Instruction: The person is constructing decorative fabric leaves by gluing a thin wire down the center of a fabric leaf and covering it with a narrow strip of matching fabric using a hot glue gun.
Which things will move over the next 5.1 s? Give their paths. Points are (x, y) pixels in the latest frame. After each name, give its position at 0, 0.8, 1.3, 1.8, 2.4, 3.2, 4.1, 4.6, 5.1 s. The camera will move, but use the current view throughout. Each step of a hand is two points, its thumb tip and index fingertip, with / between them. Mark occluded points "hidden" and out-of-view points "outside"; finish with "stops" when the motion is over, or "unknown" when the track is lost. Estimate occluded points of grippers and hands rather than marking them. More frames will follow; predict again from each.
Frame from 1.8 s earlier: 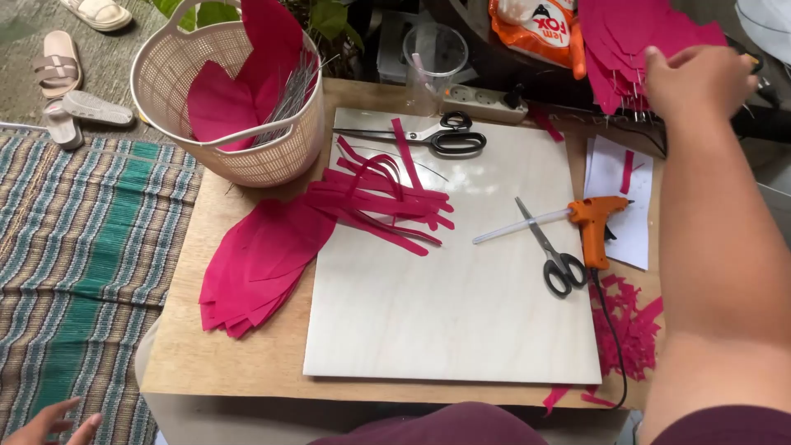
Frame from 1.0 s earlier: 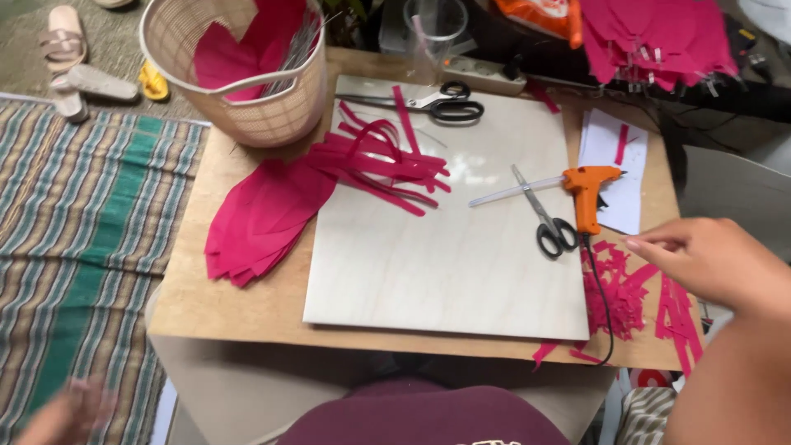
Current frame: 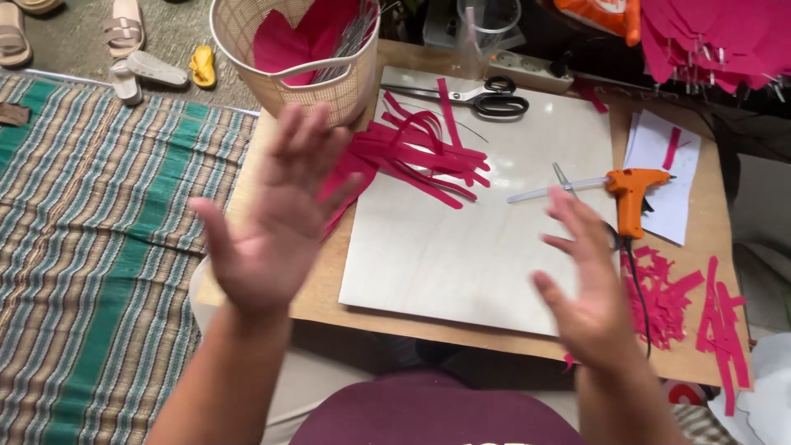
left hand: (194, 203)/(299, 115) (612, 306)/(626, 138) (524, 355)/(618, 259) (350, 234)/(493, 201) (403, 283)/(533, 233) (413, 275)/(454, 288) (474, 272)/(490, 251) (487, 272)/(483, 275) (71, 271)/(72, 272)
right hand: (536, 271)/(555, 201) (726, 273)/(716, 122) (747, 270)/(751, 112) (538, 240)/(558, 199) (486, 270)/(488, 238) (585, 233)/(585, 240) (514, 255)/(518, 253) (495, 292)/(507, 261) (635, 326)/(641, 278)

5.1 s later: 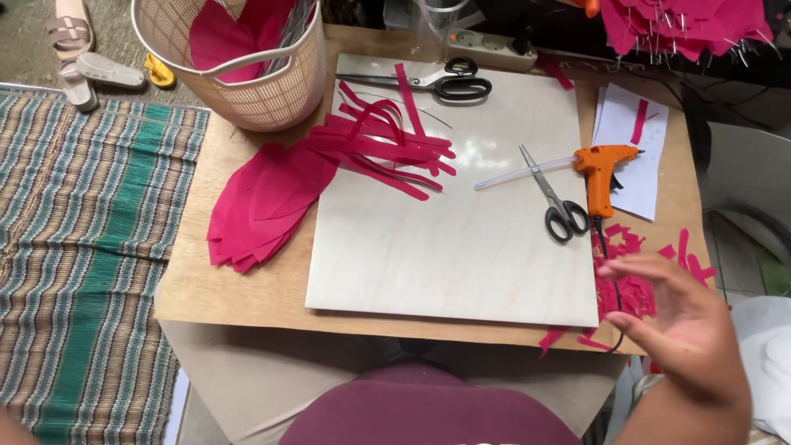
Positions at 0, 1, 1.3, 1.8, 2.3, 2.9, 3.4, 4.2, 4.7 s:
thin metal wire: (407, 106) (407, 106) (411, 100) (468, 119) (557, 150) (502, 209) (494, 223) (495, 236) (503, 245)
left hand: (29, 298)/(32, 298) (128, 343)/(106, 362) (160, 335)/(148, 327) (121, 307)/(105, 291) (333, 193)/(326, 155) (402, 177)/(397, 200) (390, 189)/(389, 204) (396, 200)/(399, 212) (396, 216)/(425, 227)
right hand: (605, 316)/(609, 267) (516, 137)/(508, 133) (452, 121)/(455, 122) (531, 121)/(516, 110) (593, 160)/(592, 171) (598, 239)/(593, 247) (592, 259)/(588, 268) (593, 276)/(586, 279) (605, 279)/(575, 272)

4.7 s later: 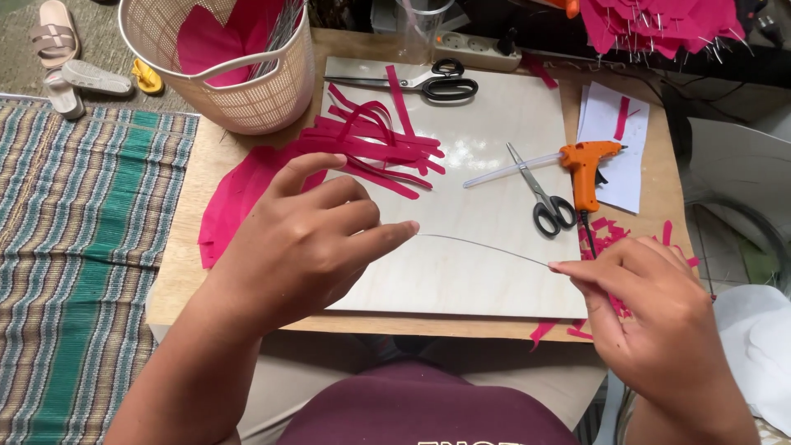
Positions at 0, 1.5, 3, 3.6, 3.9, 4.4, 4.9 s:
thin metal wire: (484, 245) (445, 277) (431, 280) (433, 279) (432, 281) (428, 283) (422, 291)
left hand: (379, 219)/(408, 229) (431, 260)/(398, 274) (392, 246)/(401, 268) (407, 259)/(396, 275) (423, 262)/(390, 277) (393, 253)/(384, 286) (403, 274)/(385, 299)
right hand: (586, 275)/(558, 269) (474, 277)/(468, 272) (472, 281)/(461, 285) (471, 281)/(464, 286) (459, 280)/(457, 286) (456, 287)/(453, 289) (468, 300)/(447, 303)

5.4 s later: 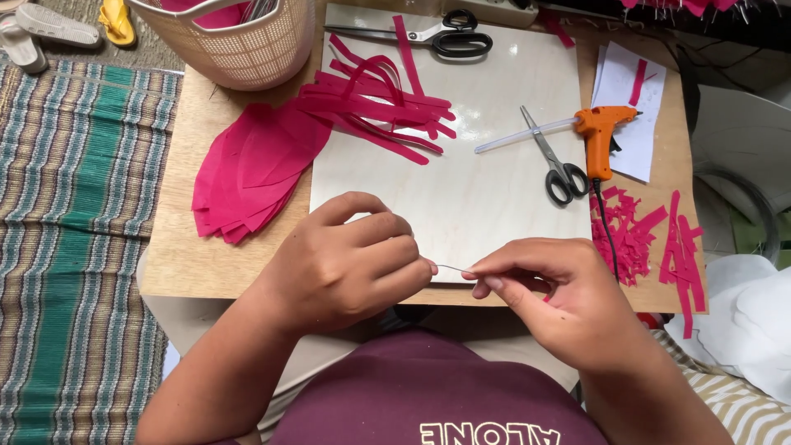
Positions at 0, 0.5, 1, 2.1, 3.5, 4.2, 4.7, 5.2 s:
thin metal wire: (450, 267) (454, 258) (459, 253) (452, 251) (449, 241) (476, 221) (453, 285) (528, 206)
left hand: (426, 252)/(403, 272) (421, 238)/(400, 264) (412, 228)/(402, 258) (399, 221)/(396, 257) (401, 223)/(412, 233) (351, 210)/(367, 222) (347, 281)/(357, 295) (279, 263)/(277, 260)
right hand: (489, 278)/(468, 275) (490, 262)/(476, 263) (495, 256)/(479, 258) (489, 259)/(476, 261) (491, 249)/(474, 242) (563, 237)/(576, 233) (547, 278)/(539, 288) (572, 270)/(570, 269)

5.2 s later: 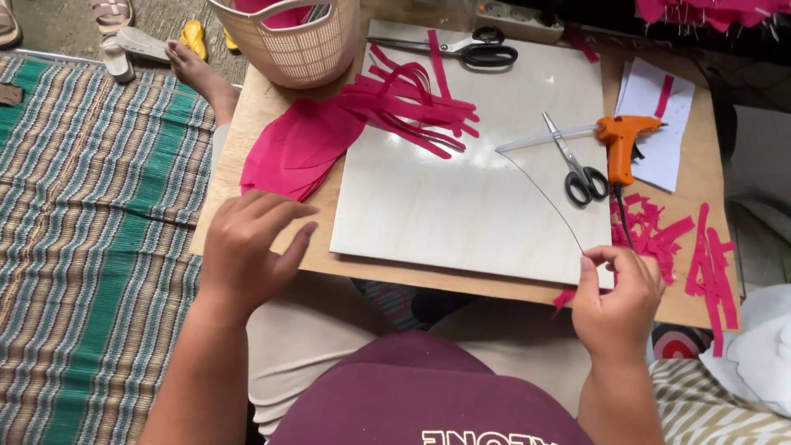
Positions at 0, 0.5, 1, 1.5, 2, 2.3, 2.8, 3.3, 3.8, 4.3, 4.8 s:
thin metal wire: (548, 198) (569, 200) (587, 189) (603, 192) (593, 190) (586, 188) (535, 201) (481, 206) (465, 208) (464, 201) (465, 200)
pink fabric leaf: (311, 137) (312, 128) (321, 114) (318, 82) (325, 119) (386, 130) (452, 181) stops
left hand: (314, 218)/(312, 216) (324, 169)/(320, 149) (306, 143)/(308, 143) (281, 67)/(284, 72) (287, 99)/(290, 99) (350, 100)/(360, 95) (422, 150)/(427, 126) (425, 198)/(423, 187) (425, 198)/(429, 187) (424, 200)/(435, 184) (424, 199)/(438, 180)
right hand: (590, 261)/(587, 260) (606, 256)/(604, 254) (625, 243)/(621, 243) (644, 243)/(639, 244) (626, 246)/(624, 246) (613, 242)/(610, 239) (579, 249)/(575, 249) (534, 249)/(529, 250) (521, 242)/(518, 246) (522, 235)/(519, 237) (522, 239)/(512, 235)

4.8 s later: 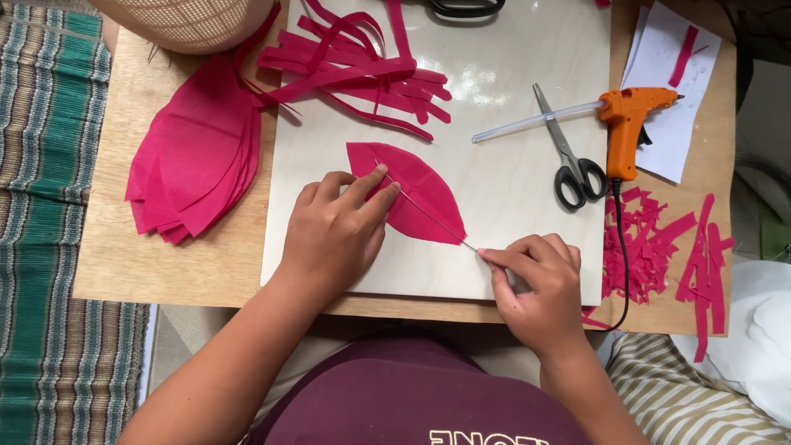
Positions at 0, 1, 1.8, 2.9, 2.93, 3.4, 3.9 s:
thin metal wire: (428, 215) (436, 220) (452, 207) hidden hidden (417, 208) (426, 212)
right hand: (497, 262)/(485, 258) (504, 268)/(498, 263) (532, 241)/(527, 243) (642, 206)/(648, 175) (607, 206)/(605, 179) (418, 202)/(413, 192) (466, 249)/(469, 235)

